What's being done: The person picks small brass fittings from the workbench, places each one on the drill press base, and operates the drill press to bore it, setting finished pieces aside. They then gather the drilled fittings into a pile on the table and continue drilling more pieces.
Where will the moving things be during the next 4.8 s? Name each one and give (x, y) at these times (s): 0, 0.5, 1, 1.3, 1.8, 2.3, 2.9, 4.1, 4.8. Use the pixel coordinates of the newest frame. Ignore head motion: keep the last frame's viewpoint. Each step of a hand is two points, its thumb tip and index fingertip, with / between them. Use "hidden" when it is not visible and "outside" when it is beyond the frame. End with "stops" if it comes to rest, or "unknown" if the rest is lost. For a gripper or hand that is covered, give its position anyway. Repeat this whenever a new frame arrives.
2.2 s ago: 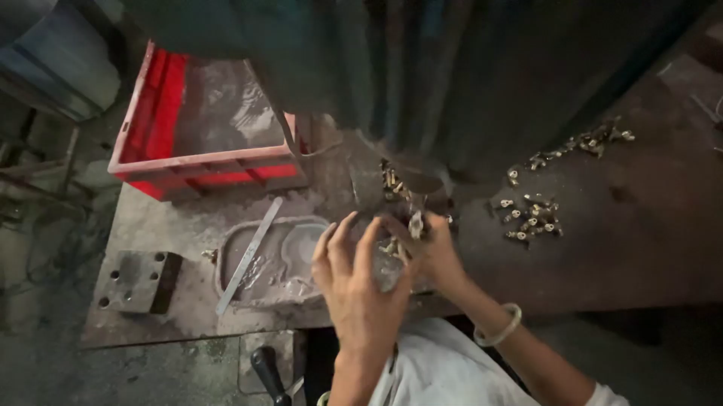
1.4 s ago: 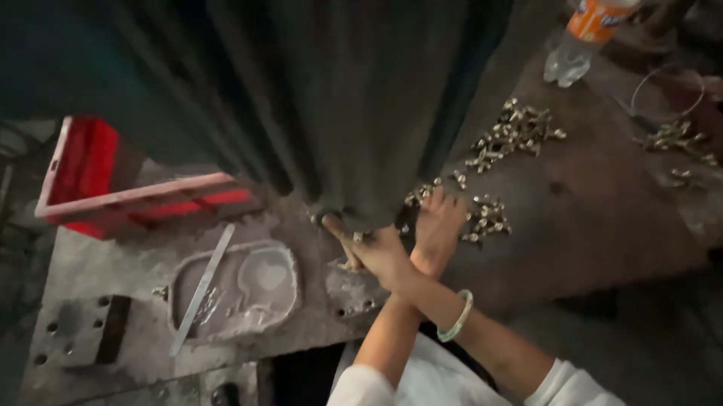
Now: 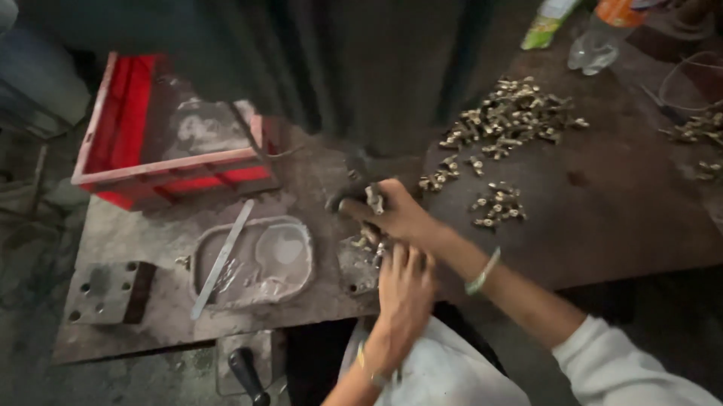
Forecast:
dark rag: (348, 200) (358, 193) (358, 193) (354, 196) (359, 198) (365, 188) (359, 197) (409, 282) (381, 234)
brass valve fitting: (374, 198) (380, 202) (380, 200) (378, 201) (380, 202) (386, 200) (381, 204) (396, 277) hidden
brass valve fitting: (361, 241) (361, 241) (361, 241) (361, 241) (361, 241) (356, 253) (350, 268) hidden (392, 236)
brass valve fitting: (381, 251) (358, 250) stops
small brass pin: (379, 252) (342, 267) (306, 281) (362, 278) hidden hidden hidden hidden hidden
left hand: (425, 273)/(424, 259) (285, 284)/(289, 277) (298, 288)/(301, 277) (363, 292)/(357, 282) (374, 282)/(365, 249) (360, 249)/(350, 228) (356, 276)/(350, 264) (380, 286)/(374, 269) (395, 243)/(382, 228)
right hand: (339, 224)/(371, 234) (345, 206)/(344, 209) (349, 193)/(350, 199) (348, 200)/(346, 204) (350, 204)/(351, 213) (358, 196)/(355, 197) (355, 196)/(363, 217) (416, 290)/(409, 263) (383, 249)/(379, 224)

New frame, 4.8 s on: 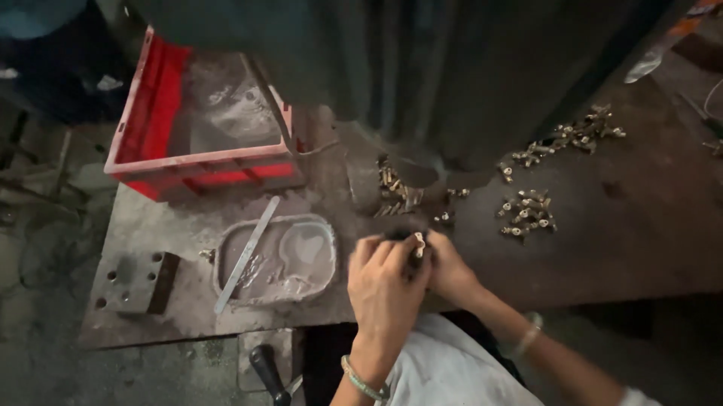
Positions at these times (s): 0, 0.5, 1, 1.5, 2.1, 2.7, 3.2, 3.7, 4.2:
dark rag: (407, 241) (378, 210) (383, 208) (376, 218) stops
brass valve fitting: (419, 245) (401, 212) (407, 228) (408, 216) stops
brass valve fitting: hidden hidden (454, 198) (468, 310) (446, 348) (440, 310) (428, 310) (434, 309) (414, 275)
left hand: (426, 253)/(414, 237) (413, 308)/(407, 278) (455, 211)/(450, 194) (451, 301)/(458, 291) (418, 303)/(451, 313) (426, 298)/(440, 291) (418, 308)/(425, 306) (428, 308)/(434, 308) (418, 297)/(427, 273)
right hand: (408, 258)/(405, 231) (379, 219)/(381, 218) (375, 203)/(387, 220) (374, 226)/(384, 232) (371, 227)/(387, 238) (370, 228)/(385, 239) (371, 227)/(394, 238) (374, 229)/(396, 242) (375, 232)/(403, 241)

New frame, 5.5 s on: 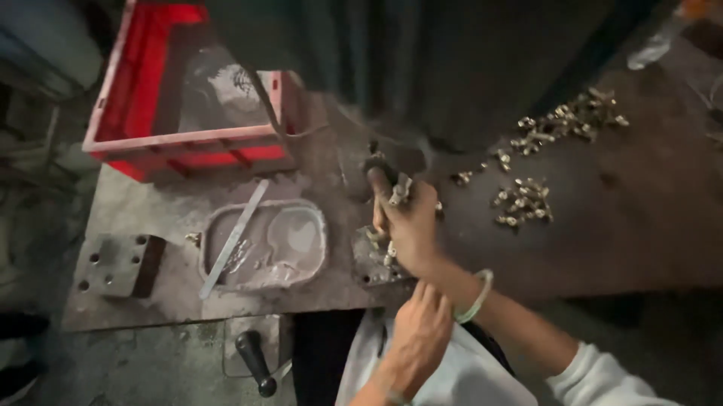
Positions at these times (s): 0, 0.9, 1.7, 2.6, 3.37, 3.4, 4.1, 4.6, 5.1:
dark rag: (381, 173) (375, 173) (372, 173) (381, 163) (370, 187) (371, 186) (418, 284) (411, 221) (419, 206)
brass valve fitting: (400, 189) (396, 187) (394, 183) (401, 176) (394, 195) (395, 192) (397, 289) (163, 63) hidden
brass valve fitting: (374, 237) (374, 237) (374, 237) hidden (342, 228) (352, 222) (372, 224) (384, 225) (389, 195)
small brass pin: hidden (306, 266) (383, 260) hidden hidden hidden hidden hidden hidden
left hand: (451, 304)/(452, 287) (298, 261)/(300, 252) (385, 279)/(382, 264) (382, 233)/(373, 212) (353, 246)/(329, 214) (351, 239)/(320, 203) (398, 308)/(387, 301) (397, 247)/(382, 222) (400, 262)/(406, 249)
right hand: (364, 183)/(380, 204) (365, 179)/(367, 194) (365, 179)/(365, 188) (370, 172)/(377, 188) (363, 193)/(368, 201) (363, 195)/(367, 198) (428, 290)/(417, 262) (399, 244)/(392, 221) (395, 219)/(390, 218)

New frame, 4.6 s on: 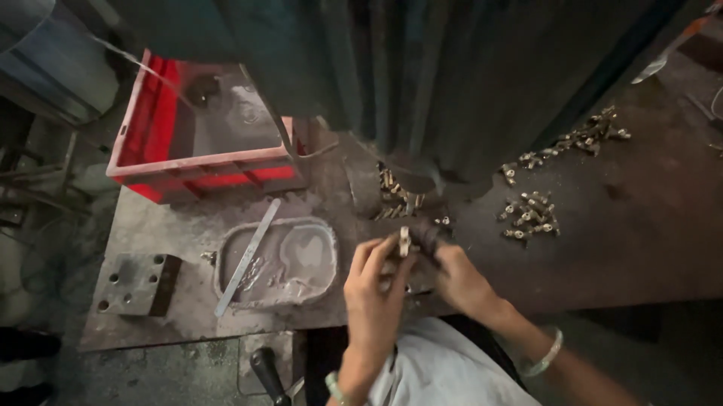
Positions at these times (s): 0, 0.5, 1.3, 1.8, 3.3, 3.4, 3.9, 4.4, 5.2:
dark rag: (429, 238) (438, 223) (431, 206) (439, 217) (428, 208) (428, 204) (430, 209) (437, 213) (439, 220)
brass valve fitting: (404, 241) (409, 212) (402, 222) (414, 214) (404, 213) (407, 207) (407, 211) (413, 207) (413, 208)
brass valve fitting: hidden hidden (464, 299) hidden (409, 265) stops
left hand: (417, 264)/(402, 239) (418, 278)/(424, 266) (446, 298)/(462, 288) (414, 299)/(408, 266) (436, 245)/(439, 236) (434, 252)/(439, 243) (478, 273)/(487, 266) (330, 283)/(337, 261) (319, 278)/(320, 269)
right hand: (417, 261)/(411, 237) (414, 235)/(409, 235) (416, 224)/(407, 219) (415, 227)/(406, 221) (406, 224)/(410, 220) (409, 221)/(415, 213) (404, 223)/(422, 213) (420, 229)/(415, 218) (415, 228)/(406, 219)

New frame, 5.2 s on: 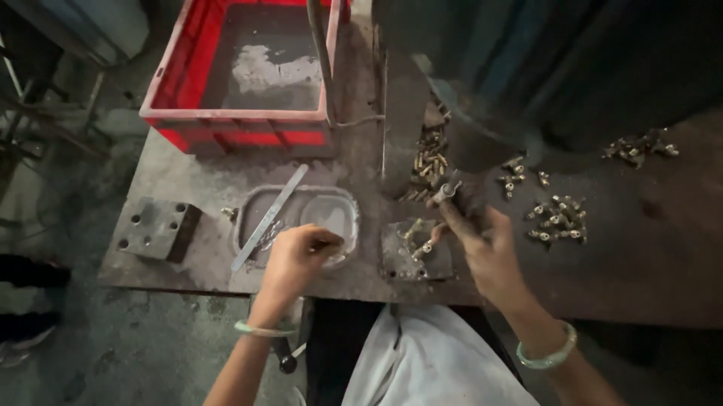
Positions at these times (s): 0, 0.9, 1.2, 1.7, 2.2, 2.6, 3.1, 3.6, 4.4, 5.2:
dark rag: (470, 206) (471, 200) (473, 202) (470, 203) (473, 225) (451, 260) (464, 210) (456, 230) (474, 202) (469, 203)
brass valve fitting: (448, 189) (450, 189) (450, 193) (444, 196) (449, 219) (353, 174) hidden hidden hidden hidden
brass valve fitting: (411, 231) (411, 231) (410, 231) (407, 230) (421, 219) (432, 210) (445, 199) (432, 206) (437, 205) (439, 200)
brass valve fitting: hidden hidden hidden hidden hidden hidden hidden hidden (505, 307) (459, 270)
left hand: (335, 248)/(337, 239) (418, 274)/(409, 265) (422, 244)/(416, 222) (414, 244)/(401, 215) (408, 256)/(417, 226) (333, 216)/(334, 202) (443, 222)/(438, 196) (474, 295)/(476, 251) (479, 315)/(480, 305) (433, 272)/(434, 244)
right hand: (444, 211)/(435, 201) (449, 210)/(438, 202) (450, 207)/(439, 201) (452, 208)/(442, 204) (462, 250)/(462, 241) (461, 285)/(468, 278) (443, 225)/(434, 207) (433, 222)/(425, 218) (448, 210)/(436, 209) (447, 215)/(431, 205)

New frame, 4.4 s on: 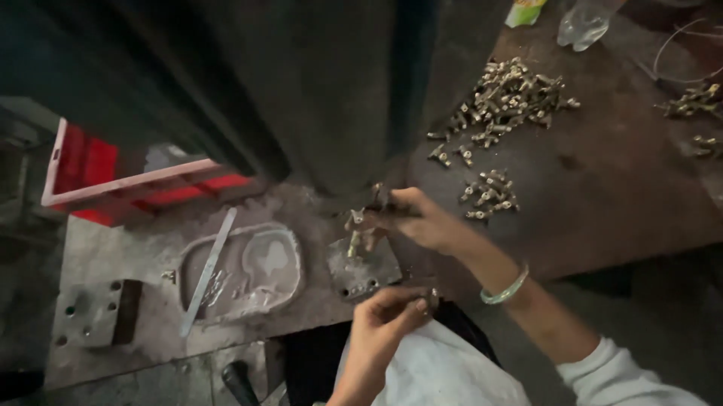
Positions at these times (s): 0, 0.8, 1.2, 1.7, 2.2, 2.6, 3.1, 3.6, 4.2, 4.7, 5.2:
dark rag: (390, 204) (385, 207) (381, 211) (379, 207) (379, 209) (385, 207) (384, 208) (383, 214) (389, 201) (398, 281) (380, 253)
brass valve fitting: (357, 217) (356, 212) (353, 208) (352, 208) (352, 212) (357, 207) (357, 208) (358, 210) (364, 202) (359, 266) (118, 115)
brass valve fitting: (354, 245) (354, 245) (354, 245) (354, 245) (354, 245) (354, 245) (354, 245) (332, 277) (265, 251) (306, 261) (324, 265)
brass valve fitting: (430, 300) (373, 281) (340, 271) (340, 271) (340, 271) (340, 271) (340, 271) (340, 271) (340, 271) (340, 271) hidden
small brass pin: hidden (417, 259) (390, 268) (353, 279) (313, 292) (352, 285) hidden hidden hidden hidden hidden
left hand: (425, 309)/(426, 298) (379, 278)/(371, 252) (402, 315)/(412, 302) (277, 296)/(282, 286) (312, 308)/(311, 298) (357, 301)/(351, 292) (346, 265)/(335, 249) (346, 279)/(341, 263) (310, 261)/(291, 257) (362, 277)/(358, 266) (336, 277)/(330, 259)
right hand: (367, 219)/(358, 221) (367, 225)/(352, 219) (362, 220)/(354, 216) (364, 219)/(357, 220) (362, 222)/(352, 218) (366, 219)/(357, 215) (366, 217)/(357, 217) (364, 219)/(356, 222) (382, 222)/(374, 214) (396, 284)/(398, 273) (401, 274)/(391, 260)

